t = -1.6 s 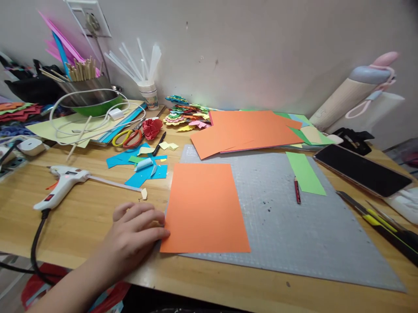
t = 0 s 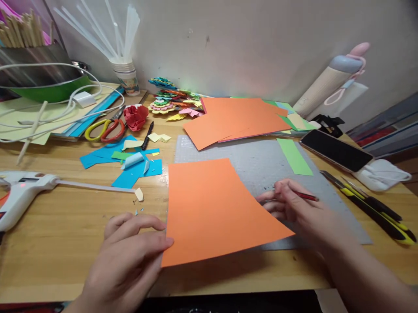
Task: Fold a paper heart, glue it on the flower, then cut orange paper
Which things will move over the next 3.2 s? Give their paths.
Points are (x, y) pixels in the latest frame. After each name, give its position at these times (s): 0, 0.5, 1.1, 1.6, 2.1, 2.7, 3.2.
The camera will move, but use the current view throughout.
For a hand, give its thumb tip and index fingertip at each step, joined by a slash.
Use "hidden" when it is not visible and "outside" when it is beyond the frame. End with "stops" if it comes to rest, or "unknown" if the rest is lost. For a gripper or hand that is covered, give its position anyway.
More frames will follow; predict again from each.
orange paper sheet: (210, 209) (224, 199) (221, 196) stops
red and black pencil: (298, 194) (284, 200) (276, 202) (273, 202) stops
left hand: (156, 246)/(170, 245) (156, 266)/(171, 254) (164, 264)/(171, 252) (162, 262)/(169, 253) stops
right hand: (278, 184)/(278, 194) (258, 197)/(272, 199) (247, 199)/(263, 199) (244, 197)/(259, 197) stops

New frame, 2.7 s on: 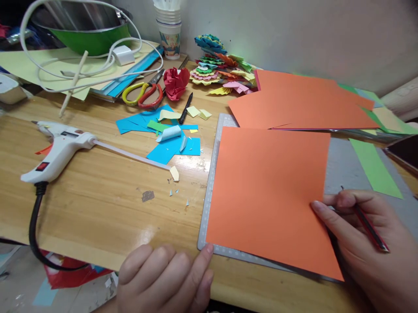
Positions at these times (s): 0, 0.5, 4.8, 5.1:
orange paper sheet: (269, 193) (268, 192) (259, 197) (258, 198)
red and black pencil: (367, 223) (366, 221) (234, 132) (237, 130)
right hand: (314, 204)/(335, 209) (312, 203)/(335, 208) (225, 144)/(231, 131) (225, 138)/(235, 129)

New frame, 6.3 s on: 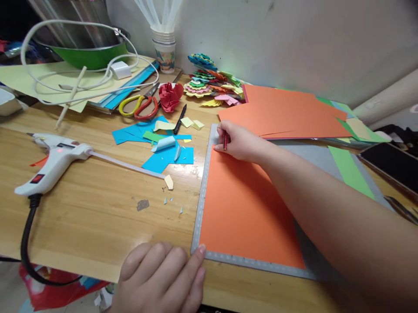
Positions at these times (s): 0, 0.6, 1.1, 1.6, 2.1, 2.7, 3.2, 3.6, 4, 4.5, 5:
red and black pencil: (225, 139) (226, 144) (222, 148) (220, 147) (223, 148) stops
left hand: (197, 260)/(204, 252) (221, 234)/(218, 232) (220, 245)/(235, 201) (214, 244)/(234, 202) (216, 245)/(234, 201) (218, 243)/(234, 201) (217, 245)/(234, 202) (213, 255)/(233, 204) (213, 254)/(232, 203) (213, 253)/(232, 203) (217, 255)/(231, 203)

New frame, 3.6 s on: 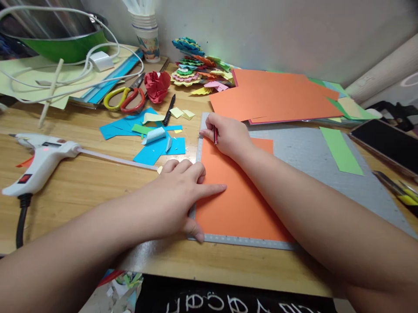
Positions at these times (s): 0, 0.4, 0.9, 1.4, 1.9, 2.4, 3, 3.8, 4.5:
red and black pencil: (216, 134) (216, 134) (215, 134) (215, 134) (216, 135) (219, 138) (218, 139) (260, 207) (347, 254)
left hand: (207, 237)/(224, 189) (207, 236)/(224, 188) (207, 236)/(224, 188) (210, 237)/(223, 188) (207, 237)/(223, 189) (200, 221)/(220, 194) (209, 222)/(222, 200) (225, 216)/(217, 207) (225, 222)/(252, 218)
right hand: (203, 130)/(210, 132) (203, 130)/(211, 133) (203, 131)/(211, 133) (203, 131)/(211, 133) (202, 130)/(210, 133) (207, 137)/(211, 135) (207, 137)/(211, 136) (243, 200)/(240, 198) (305, 238)/(281, 231)

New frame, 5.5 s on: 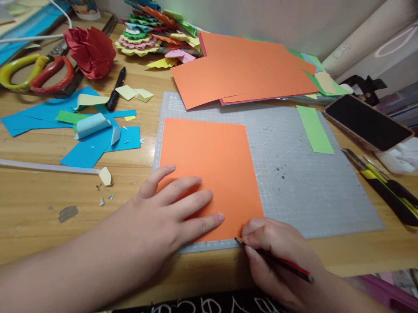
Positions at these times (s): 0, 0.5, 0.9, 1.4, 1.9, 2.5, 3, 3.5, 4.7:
red and black pencil: (274, 259) (274, 259) (277, 269) (272, 267) (273, 262) (286, 250) (176, 135) (174, 152) (175, 152)
left hand: (189, 235)/(220, 220) (189, 231)/(221, 221) (189, 232)/(219, 220) (189, 233)/(219, 220) (187, 233)/(219, 221) (191, 221)/(181, 179) (193, 220)/(182, 185) (176, 213)/(173, 189) (179, 215)/(176, 190)
right hand: (252, 246)/(251, 260) (251, 249)/(251, 263) (253, 254)/(249, 261) (247, 252)/(247, 262) (248, 250)/(250, 257) (256, 238)/(260, 254) (167, 143)/(165, 145) (165, 163)/(163, 162) (167, 165)/(163, 162)

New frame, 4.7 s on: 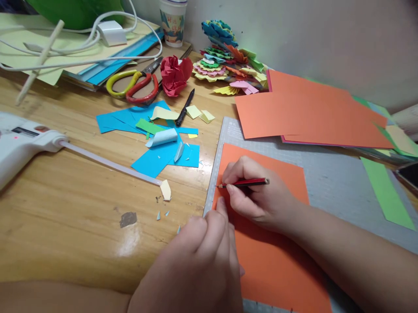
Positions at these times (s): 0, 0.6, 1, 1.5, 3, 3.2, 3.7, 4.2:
orange paper sheet: (266, 232) (266, 232) (266, 232) (266, 232) (338, 263) (391, 298) (411, 254) (324, 210)
red and black pencil: (243, 183) (245, 181) (242, 182) (273, 147) outside (395, 203) (405, 206) (405, 206)
left hand: (237, 255)/(230, 220) (238, 257)/(231, 220) (239, 255)/(231, 219) (242, 248)/(234, 220) outside/(269, 231) unknown
right hand: (229, 192)/(230, 190) (230, 191)/(234, 190) (226, 192)/(229, 191) (259, 145)/(264, 149) (392, 233)/(361, 209) (377, 210)/(351, 194) outside outside

